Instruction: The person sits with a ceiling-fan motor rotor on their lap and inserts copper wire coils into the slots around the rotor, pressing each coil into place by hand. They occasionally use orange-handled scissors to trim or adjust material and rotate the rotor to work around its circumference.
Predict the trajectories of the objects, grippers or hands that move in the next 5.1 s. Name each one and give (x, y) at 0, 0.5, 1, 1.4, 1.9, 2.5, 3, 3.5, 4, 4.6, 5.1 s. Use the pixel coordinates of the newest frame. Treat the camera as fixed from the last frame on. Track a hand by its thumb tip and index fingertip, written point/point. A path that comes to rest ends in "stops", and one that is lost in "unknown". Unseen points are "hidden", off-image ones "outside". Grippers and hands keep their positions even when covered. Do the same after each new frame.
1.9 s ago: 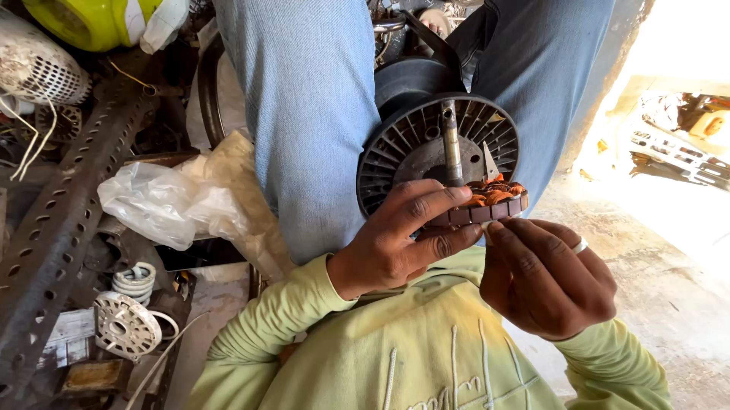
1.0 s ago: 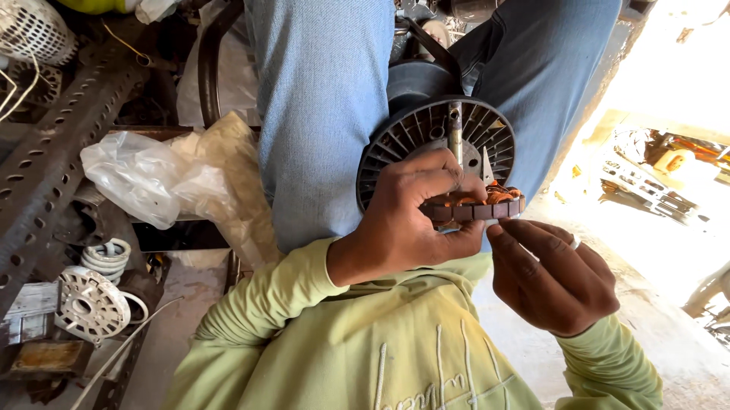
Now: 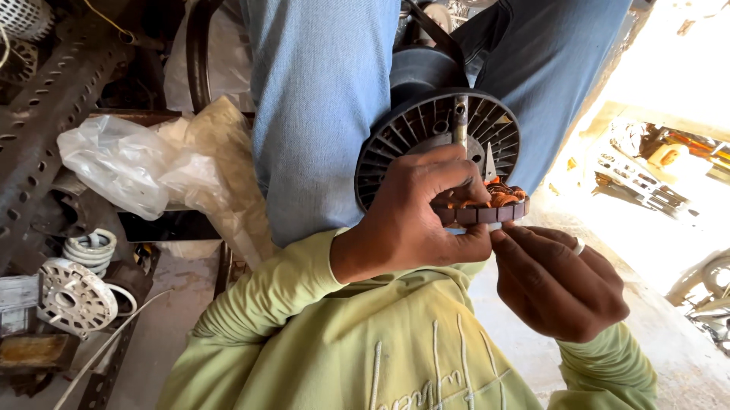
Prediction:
fan motor rotor with copper coils: (476, 206) (484, 210) (480, 209) (492, 203) (487, 198) (484, 192) (479, 192) (473, 189) (481, 193) (501, 198) (510, 229)
small white insulation paper piece: (494, 227) (500, 231) (500, 236) (508, 231) (507, 230) (510, 223) (506, 219) (501, 217) (512, 212) (527, 206) hidden
left hand: (486, 227)/(477, 202) (495, 238)/(480, 209) (483, 234)/(487, 202) (506, 244)/(501, 200) (507, 230)/(502, 199) (504, 223)/(500, 194) (504, 221)/(479, 202) (491, 208)/(454, 224) (508, 214)/(477, 213) (518, 224)/(496, 213) (537, 249)/(548, 233)
right hand: (507, 236)/(502, 226) (513, 244)/(507, 229) (508, 234)/(519, 224) (524, 238)/(535, 223) (513, 238)/(535, 229) (513, 230)/(536, 229) (510, 235)/(532, 232) (500, 222)/(525, 233) (515, 230)/(536, 230) (542, 223)/(551, 230) (587, 243)/(583, 220)

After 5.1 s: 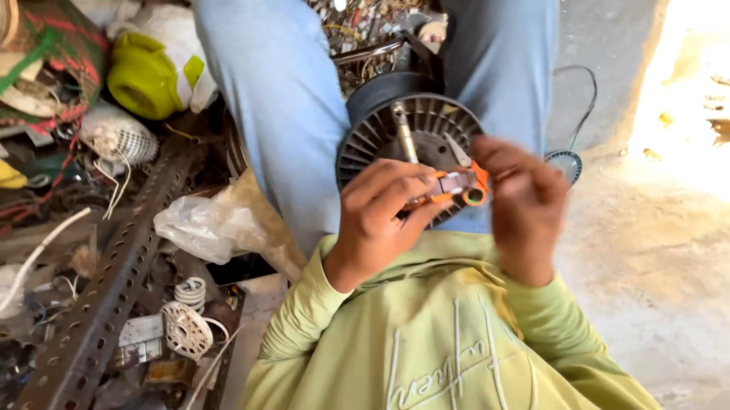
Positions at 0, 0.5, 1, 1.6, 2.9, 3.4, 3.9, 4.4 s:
fan motor rotor with copper coils: (433, 188) (476, 210) (476, 214) (453, 216) stops
orange-handled scissors: (471, 173) (471, 173) (471, 173) (471, 173) (459, 257) (459, 256) (459, 250) (454, 248)
left hand: (445, 198)/(427, 184) (432, 226)/(415, 197) (436, 234)/(423, 208) (446, 248)/(441, 248) (433, 261)/(434, 251) (432, 258)/(433, 251) (437, 259)/(437, 255) (431, 257)/(432, 250)
right hand: (503, 182)/(497, 162) (510, 191)/(527, 164) (496, 180)/(496, 171) (505, 214)/(502, 200) (472, 304)/(453, 261) (472, 298)/(454, 262) (468, 290)/(455, 258) (464, 293)/(450, 255)

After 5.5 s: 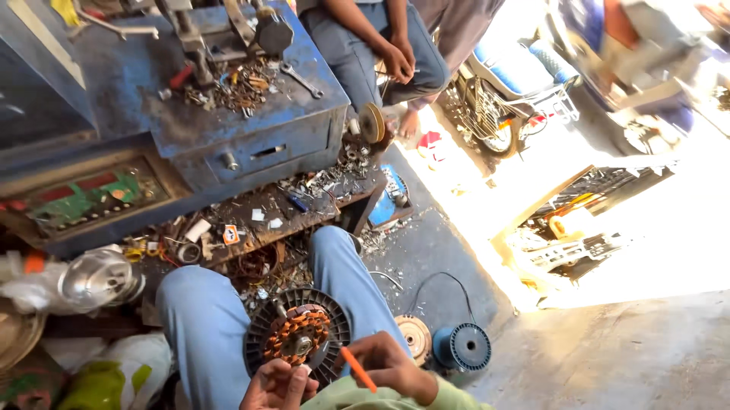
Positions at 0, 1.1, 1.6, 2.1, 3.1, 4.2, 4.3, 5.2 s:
orange-handled scissors: (354, 363) (359, 371) (361, 375) (365, 359) (354, 298) stops
small white insulation paper piece: (305, 369) (318, 350) (319, 351) (321, 354) (351, 363) (347, 353) (345, 354) (342, 346)
left hand: (300, 370)/(290, 368) (316, 356)/(316, 354) (318, 356)/(316, 354) (318, 358)/(316, 356) (345, 367)/(338, 361) (335, 357)/(332, 352) (336, 356)/(334, 352) (334, 346)/(333, 351)
right hand: (362, 380)/(347, 355) (372, 399)/(344, 371) (368, 397)/(345, 373) (370, 385)/(351, 366) (361, 355)/(353, 354) (350, 355)/(350, 349) (354, 348)/(351, 343) (352, 344)/(346, 336)

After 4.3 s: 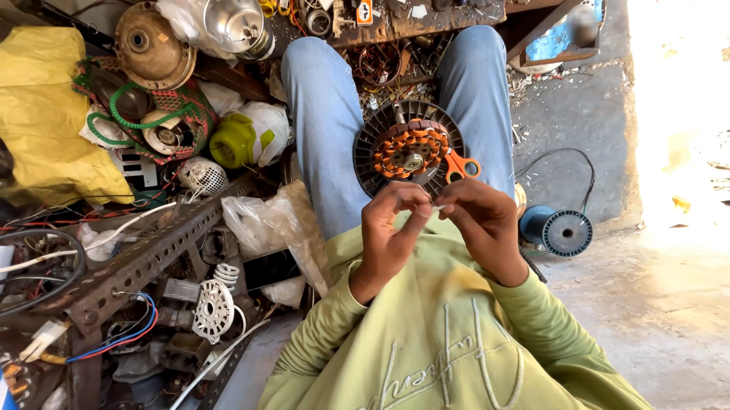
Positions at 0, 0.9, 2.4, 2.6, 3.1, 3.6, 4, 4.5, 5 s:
fan motor rotor with copper coils: (411, 149) (411, 149) (399, 134) (400, 133) (400, 132) (394, 135) (384, 132) (387, 136) (385, 117)
small white insulation paper piece: (437, 207) (436, 198) (417, 146) (416, 147) (408, 140) (402, 147) (397, 152) (399, 142) (399, 136)
left hand: (428, 205)/(426, 201) (429, 195)/(427, 199) (401, 160)/(403, 147) (398, 165)/(406, 148) (400, 171)/(411, 152) (399, 171)/(411, 150) (390, 153)/(385, 130) (397, 153)/(381, 109) (394, 132)/(353, 97)
right hand: (447, 206)/(446, 200) (447, 201)/(442, 192) (426, 143)/(423, 142) (429, 144)/(420, 141) (417, 141)/(411, 135) (415, 142)/(404, 136) (416, 144)/(402, 136) (417, 158)/(427, 142) (418, 150)/(443, 135)

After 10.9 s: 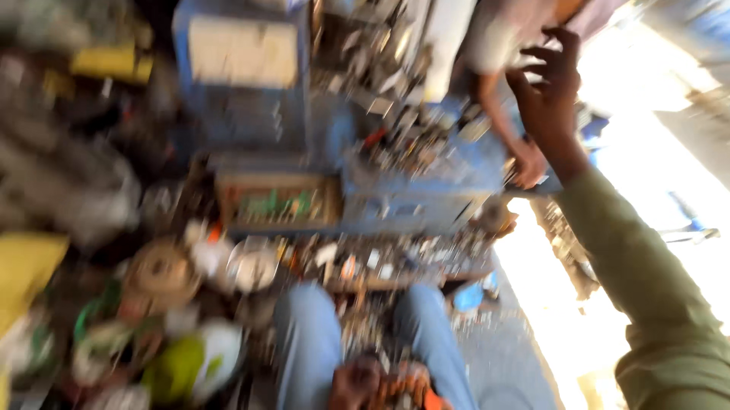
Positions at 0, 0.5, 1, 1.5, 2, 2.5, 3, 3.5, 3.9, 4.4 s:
fan motor rotor with copper coils: (399, 385) (400, 382) (399, 382) (413, 371) stops
orange-handled scissors: (432, 400) (432, 400) (432, 400) (432, 400) (433, 387) (454, 388) outside stops
left hand: (376, 378)/(374, 373) (379, 376)/(378, 368) (377, 379)/(376, 370) outside/(397, 399) outside outside/(404, 409) outside stops
right hand: (506, 76)/(544, 41) (389, 256)/(386, 251) (380, 250)/(380, 247) (479, 398)/(480, 403) outside/(451, 398) (470, 402)/(465, 379) outside stops

